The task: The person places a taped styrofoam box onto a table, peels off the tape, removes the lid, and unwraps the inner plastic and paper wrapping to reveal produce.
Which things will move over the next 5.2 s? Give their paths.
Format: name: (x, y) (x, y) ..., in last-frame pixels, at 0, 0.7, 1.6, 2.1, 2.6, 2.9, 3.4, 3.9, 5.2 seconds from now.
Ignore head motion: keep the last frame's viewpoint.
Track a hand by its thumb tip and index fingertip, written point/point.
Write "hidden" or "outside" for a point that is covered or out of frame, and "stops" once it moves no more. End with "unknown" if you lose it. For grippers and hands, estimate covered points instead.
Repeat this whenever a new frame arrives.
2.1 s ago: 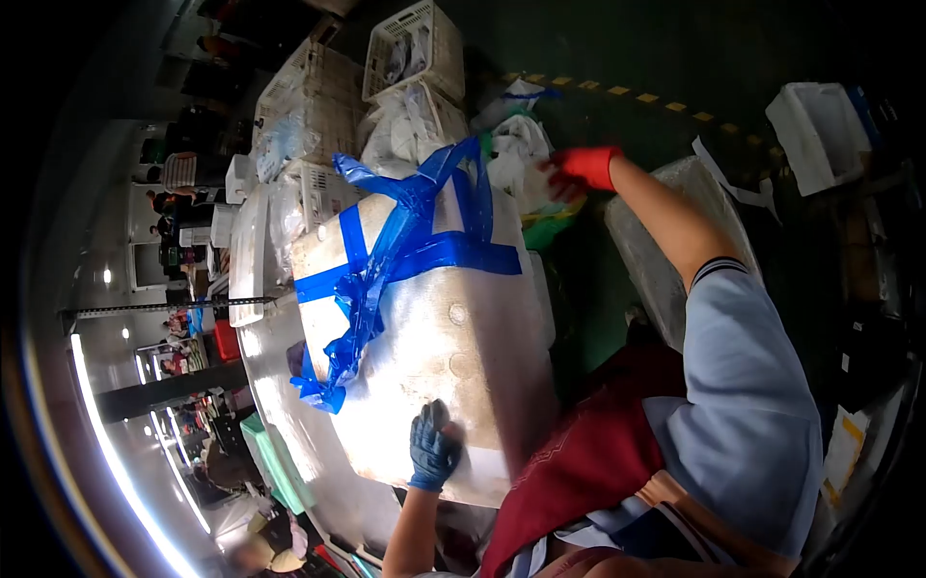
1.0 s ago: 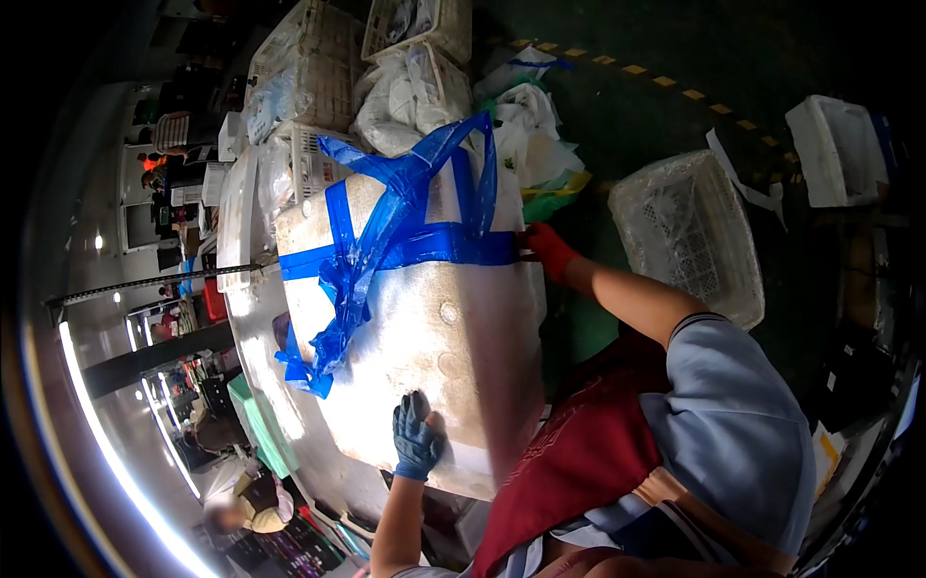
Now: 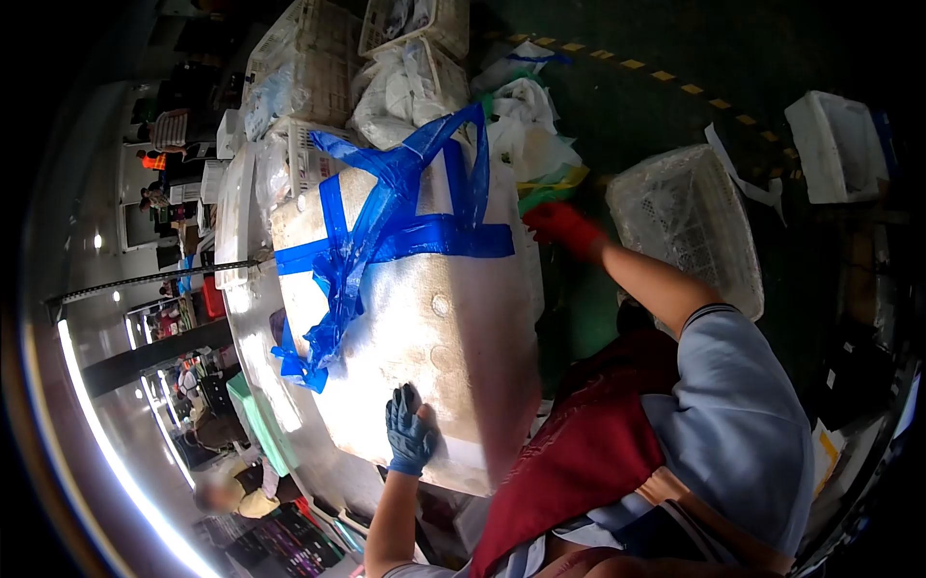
blue packing tape: (380, 223) (379, 223) (363, 241) (363, 241) (363, 241) (376, 249) (355, 245) (374, 239) (375, 235)
left hand: (433, 428)/(425, 402) (433, 426)/(426, 401) (432, 427)/(422, 404) (467, 411)/(456, 397) (531, 232)/(525, 226) (533, 230)/(522, 224) (515, 212)/(503, 217) (504, 238)/(491, 234) (504, 233)/(509, 230)
right hand: (529, 219)/(526, 223) (506, 229)/(509, 235) (563, 300)/(556, 290) (620, 261)/(618, 258) (630, 138)/(634, 145) (611, 139)/(610, 142) (544, 74)/(549, 77) (531, 84)/(534, 88) (534, 86)/(536, 89)

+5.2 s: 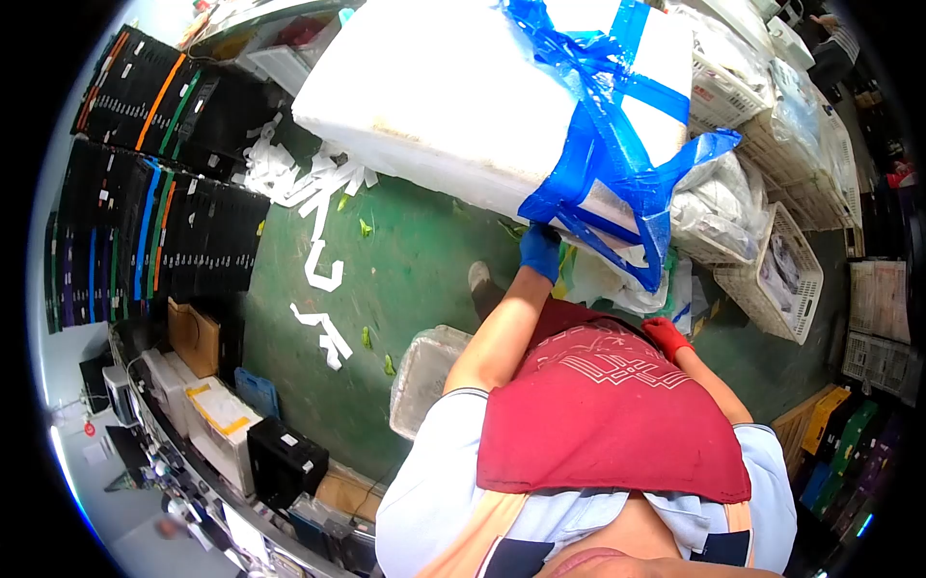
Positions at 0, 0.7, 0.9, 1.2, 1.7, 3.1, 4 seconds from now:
blue packing tape: (608, 123) (607, 115) (607, 111) (726, 86) (694, 92) (802, 116) (755, 156)
left hand: (543, 217)/(542, 224) (525, 219)/(535, 210) (543, 221)/(547, 211) (448, 287)/(442, 288) unknown
right hand: (645, 325)/(642, 324) (644, 320)/(640, 318) (643, 316)/(638, 314) (659, 286)/(652, 284) (795, 144)/(793, 98) (690, 238)/(674, 232) (848, 270)/(852, 261)

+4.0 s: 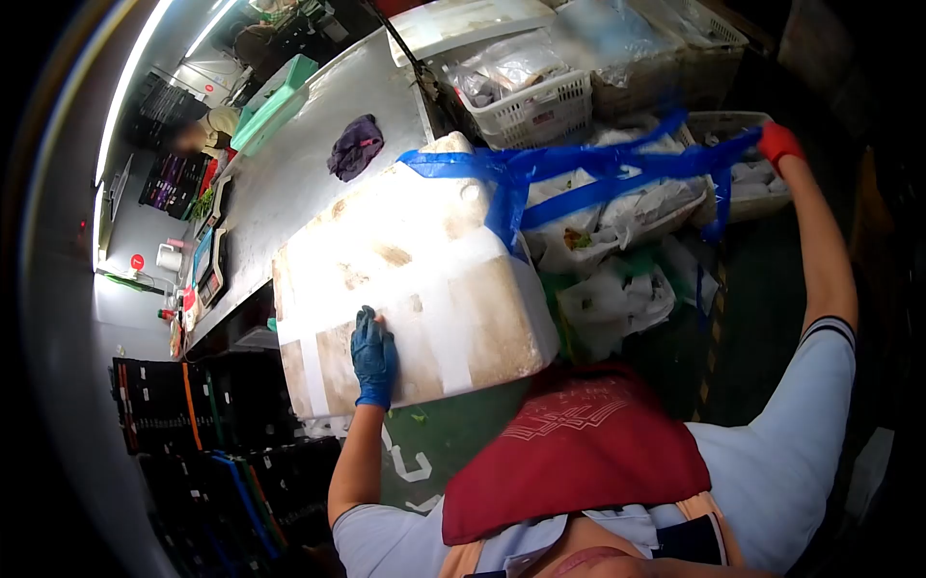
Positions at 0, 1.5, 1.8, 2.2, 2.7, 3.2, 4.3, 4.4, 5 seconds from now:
blue packing tape: (593, 166) (512, 118) (598, 75) (606, 164) (673, 277) (683, 320) (599, 335) (597, 339) (631, 327)
green plastic trash bag: (557, 318) (557, 318) (557, 318) (557, 318) (557, 318) (557, 318) (549, 316) (553, 312) (567, 302)
left hand: (381, 335)/(375, 314) (425, 274)/(409, 249) (422, 271)/(410, 245) (567, 196)/(553, 169) (679, 244)/(676, 227) (656, 284)/(625, 262) (571, 333)/(572, 335) (577, 329)/(579, 332) (598, 321)/(598, 322)
right hand: (759, 142)/(756, 125) (517, 49)/(521, 45) (635, 31)/(644, 34) (652, 128)/(649, 126) (702, 169)/(668, 166) (691, 282)/(682, 280) (601, 317)/(591, 311) (596, 320)/(586, 315) (599, 309)/(595, 303)

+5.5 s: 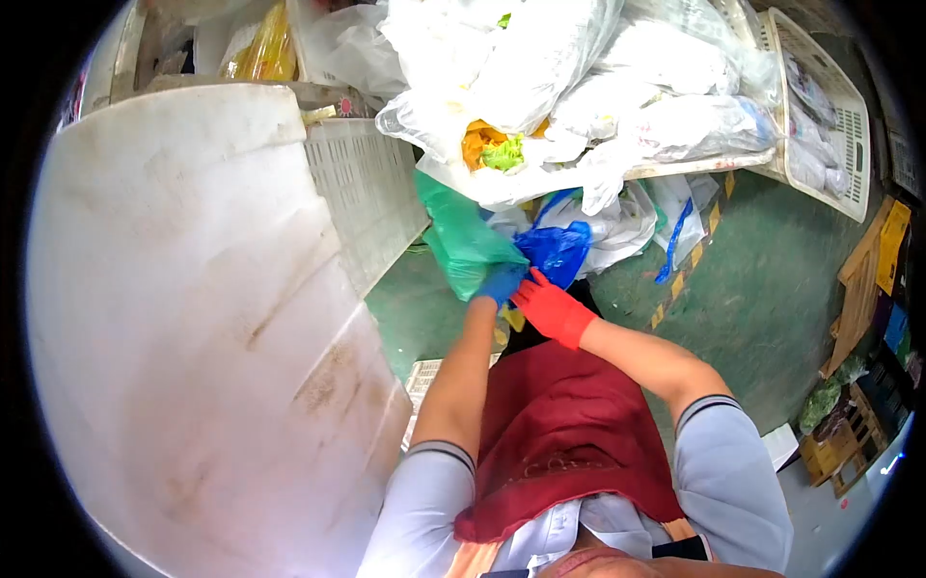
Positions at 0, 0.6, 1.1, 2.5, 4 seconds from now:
white styrofoam lid: (117, 418) (117, 418) (117, 418) hidden (648, 338)
left hand: (526, 267)/(526, 271) (509, 390)/(507, 379) (266, 464)/(271, 450) unknown
right hand: (527, 310)/(515, 294) (595, 364)/(590, 355) outside unknown

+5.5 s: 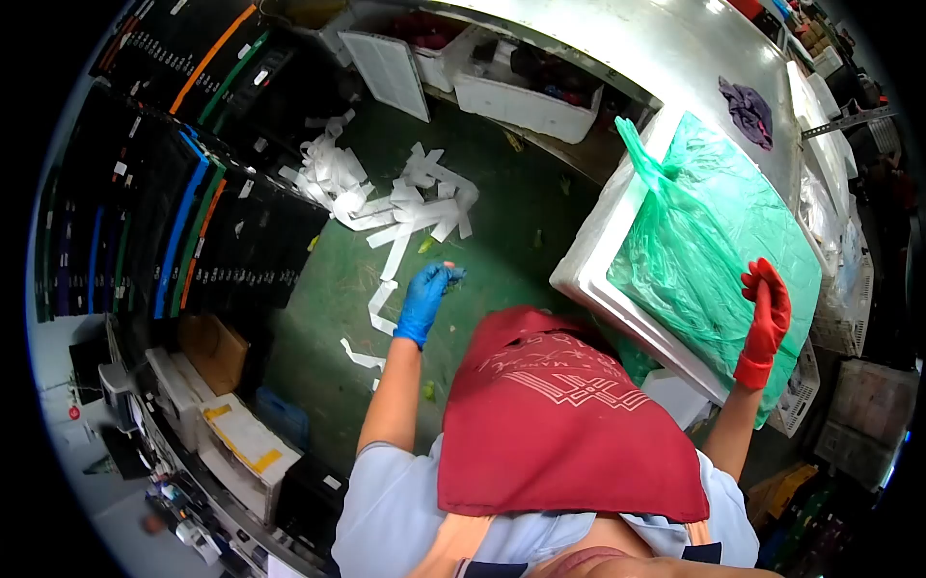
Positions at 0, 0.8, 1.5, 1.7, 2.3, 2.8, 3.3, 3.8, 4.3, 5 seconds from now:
green plastic box liner: (716, 253) (716, 253) (716, 253) (716, 253) (710, 291) (712, 282) (686, 288) (702, 287) (690, 290) (705, 283)
left hand: (446, 269)/(455, 266) (367, 170)/(377, 176) (433, 116)/(437, 125) (467, 89)/(469, 98) (595, 45)/(596, 56) (746, 216)/(753, 230) (771, 281)/(776, 295) (768, 358)/(768, 367) (763, 373)/(765, 387) (831, 247)/(833, 241)
right hand: (765, 284)/(764, 263) (512, 114)/(504, 102) (545, 91)/(542, 83) (682, 135)/(688, 127) (629, 452)/(621, 445) (778, 366)/(792, 398) (612, 494)/(607, 494) (730, 447)/(747, 454) (787, 406)/(804, 397) (798, 399)/(805, 409)

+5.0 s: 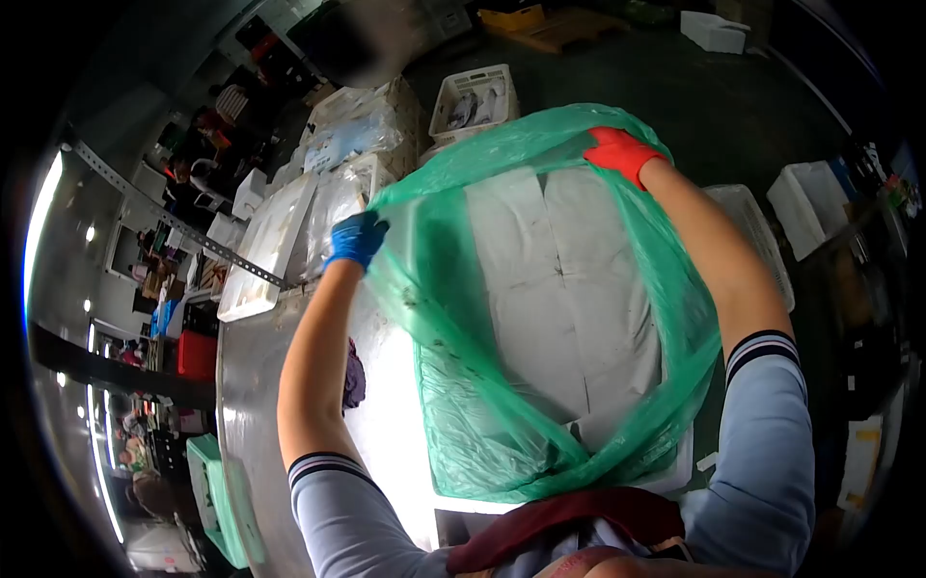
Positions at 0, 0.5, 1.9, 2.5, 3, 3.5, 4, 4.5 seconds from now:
green plastic box liner: (535, 318) (544, 321) (534, 371) (548, 384) (547, 364) stops
white wrapping paper: (564, 296) (564, 296) (564, 296) (564, 296) (564, 296) (546, 315) (536, 324) (518, 349)
left hand: (389, 225)/(377, 223) (403, 229)/(395, 212) (431, 504)/(423, 494) (408, 520)/(408, 516) (364, 462)/(367, 445) (479, 430)/(478, 412) (349, 446)/(351, 440) (490, 364)/(495, 343)
right hand: (591, 154)/(581, 127) (606, 142)/(590, 137) (608, 526)/(612, 507) (669, 518)/(662, 512) (675, 456)/(681, 432) (636, 423)/(634, 417) (706, 380)/(700, 371) (582, 285)/(569, 276)

